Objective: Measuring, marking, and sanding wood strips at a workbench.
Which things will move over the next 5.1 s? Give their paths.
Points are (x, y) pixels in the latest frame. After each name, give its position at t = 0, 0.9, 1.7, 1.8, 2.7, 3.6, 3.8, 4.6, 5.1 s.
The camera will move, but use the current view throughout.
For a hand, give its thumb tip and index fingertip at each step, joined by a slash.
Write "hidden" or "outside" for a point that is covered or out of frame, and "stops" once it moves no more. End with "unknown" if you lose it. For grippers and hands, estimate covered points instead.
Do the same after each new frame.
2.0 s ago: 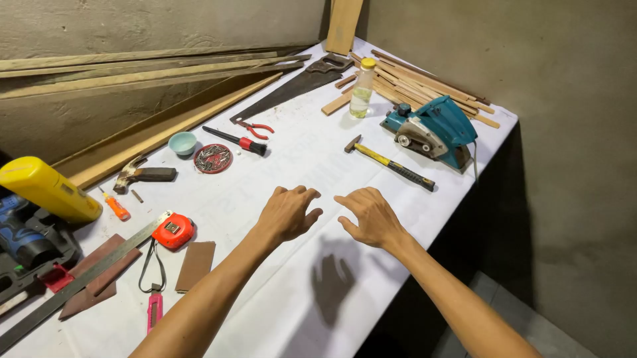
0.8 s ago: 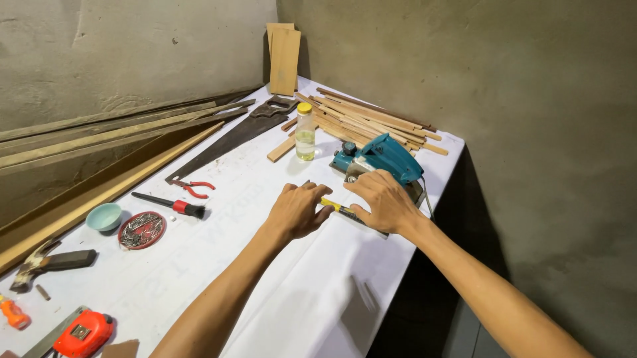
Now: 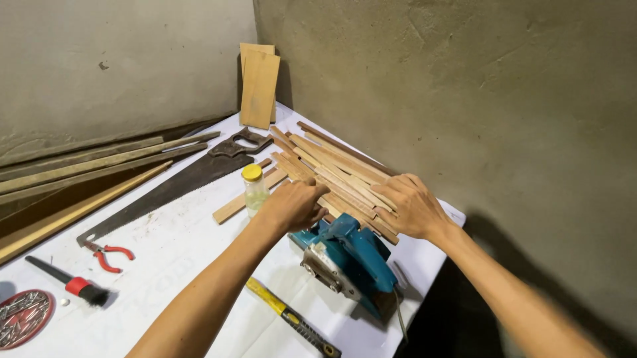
thin light wood strip: hidden (352, 168) (353, 164) (356, 157) (285, 193) outside outside outside outside
left hand: (324, 211)/(325, 191) (333, 168)/(334, 159) (334, 164)/(345, 154) (337, 156)/(348, 144) (285, 202)/(275, 191) outside outside outside outside
right hand: (379, 211)/(374, 188) (351, 184)/(352, 169) (357, 178)/(356, 171) (362, 169)/(361, 161) (315, 199)/(320, 188) (49, 344)/(52, 333) outside outside outside

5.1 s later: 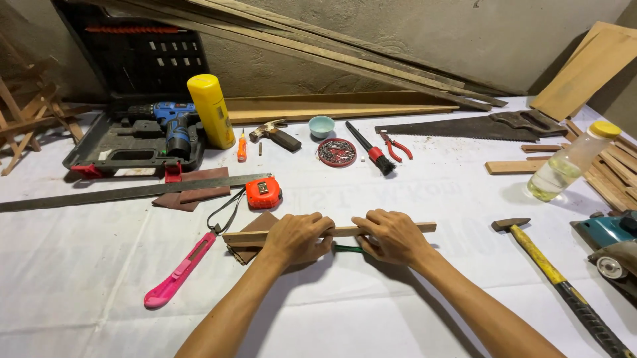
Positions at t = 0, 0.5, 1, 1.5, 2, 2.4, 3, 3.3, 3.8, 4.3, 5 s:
thin light wood strip: (331, 232) (333, 238) (334, 233) (333, 258) (329, 267) (326, 264) (327, 262) (324, 254) stops
brown sandpaper block: (253, 237) (253, 237) (253, 237) (253, 237) (253, 237) (253, 237) (253, 237) (253, 237) (253, 237) (253, 231) (294, 239)
left hand: (326, 237)/(325, 233) (333, 242)/(328, 233) (331, 241)/(331, 228) (342, 262)/(329, 263) (329, 248)/(327, 255) (324, 252)/(317, 239) (333, 263)/(321, 247) (327, 273)/(321, 266) (249, 246)/(240, 230) (257, 252)/(239, 229) (285, 250)/(280, 243)
right hand: (362, 238)/(356, 221) (363, 249)/(371, 243) (371, 253)/(373, 247) (374, 261)/(373, 243) (334, 261)/(331, 235) (329, 274)/(328, 235) (331, 275)/(330, 237) (328, 277)/(326, 245) (272, 255)/(256, 221) (263, 248)/(263, 231) (307, 240)/(317, 197)

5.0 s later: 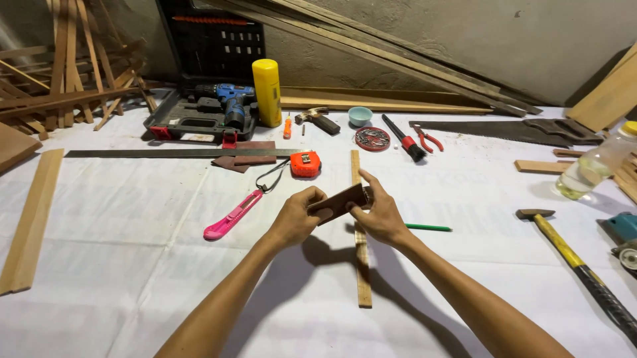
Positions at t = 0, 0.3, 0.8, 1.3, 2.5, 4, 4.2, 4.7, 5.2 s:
brown sandpaper block: (337, 204) (364, 226) (357, 239) (351, 208) (352, 190) (354, 232) (353, 218) (351, 170) (352, 225)
left hand: (329, 212)/(325, 206) (340, 237)/(363, 222) (358, 256)/(362, 239) (358, 222)/(357, 210) (357, 205)/(361, 187) (361, 253)/(365, 231) (361, 237)/(364, 213) (355, 182)/(360, 167) (357, 245)/(361, 225)
right hand: (349, 206)/(361, 171) (379, 234)/(364, 204) (368, 267)/(367, 226) (359, 265)/(372, 197) (360, 261)/(374, 193) (361, 260)/(364, 200) (360, 259)/(368, 196) (358, 258)/(374, 187) (359, 261)/(368, 196)

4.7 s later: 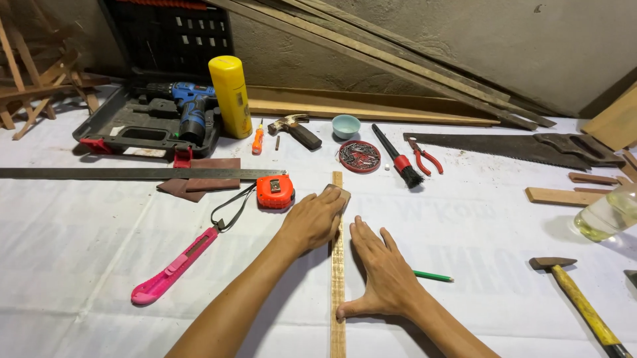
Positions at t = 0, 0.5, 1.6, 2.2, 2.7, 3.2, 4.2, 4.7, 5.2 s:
brown sandpaper block: (331, 201) (329, 281) (329, 185) (326, 246) (326, 306) (327, 220) (326, 221) (323, 318) (326, 283)
left hand: (336, 217)/(343, 197) (334, 309)/(341, 280) (337, 200)/(338, 179) (333, 268)/(340, 241) (324, 338)/(337, 310) (334, 242)/(333, 225) (328, 246)/(332, 228) (330, 352)/(334, 321) (335, 309)/(335, 290)
right hand: (336, 322)/(358, 224) (338, 324)/(351, 235) (339, 325)/(354, 233) (337, 326)/(350, 230) (342, 328)/(343, 246) (338, 260)/(341, 201) (343, 265)/(343, 215) outside/(347, 309) (348, 342)/(349, 276)

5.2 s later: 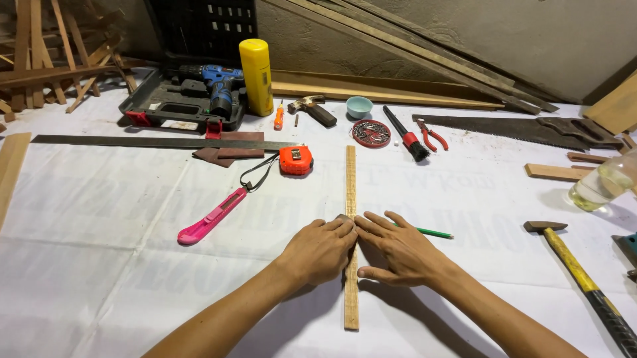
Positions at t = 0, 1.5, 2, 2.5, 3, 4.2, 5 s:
brown sandpaper block: (340, 229) (340, 172) (340, 237) (369, 232) (407, 250) (412, 250) (412, 250)
left hand: (348, 249)/(348, 236) (344, 188)/(348, 175) (342, 258)/(345, 247) (358, 231)/(369, 227) (397, 243)/(397, 237) (345, 231)/(341, 214) (344, 234)/(344, 215)
right hand: (358, 275)/(359, 226) (349, 208)/(356, 176) (349, 285)/(363, 248) (385, 250)/(378, 208) (432, 258)/(423, 240) (361, 255)/(354, 217) (356, 258)/(352, 215)

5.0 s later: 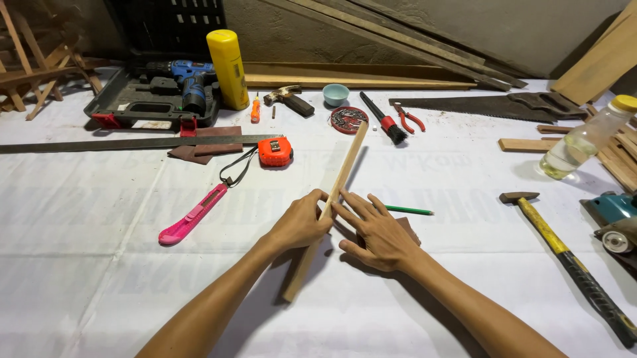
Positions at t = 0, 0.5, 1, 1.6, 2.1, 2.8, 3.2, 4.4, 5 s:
thin light wood strip: (329, 207) (338, 193) stops
brown sandpaper block: (400, 235) (400, 235) (400, 235) (400, 235) (337, 211) (135, 167) (140, 174) (142, 159) hidden
green pencil: (403, 209) (403, 209) (403, 209) (407, 159) (350, 145) (114, 132) (121, 140) (166, 143) hidden
pink utility knife: (194, 214) (194, 214) (194, 214) (194, 214) (194, 214) (194, 214) (197, 219) (174, 218) hidden
left hand: (326, 221)/(325, 202) (330, 204)/(326, 192) (328, 200)/(329, 193) (367, 222)/(355, 206) (323, 212)/(313, 211) (137, 179)/(131, 185) (141, 188)/(128, 190) (299, 123)/(276, 131) (560, 177)/(523, 174)
right hand: (339, 243)/(333, 201) (378, 209)/(381, 187) (383, 196)/(378, 191) (388, 208)/(391, 205) (344, 192)/(348, 190) (171, 174)/(174, 167) (170, 176)/(165, 169) (354, 151)/(353, 123) (629, 230)/outside

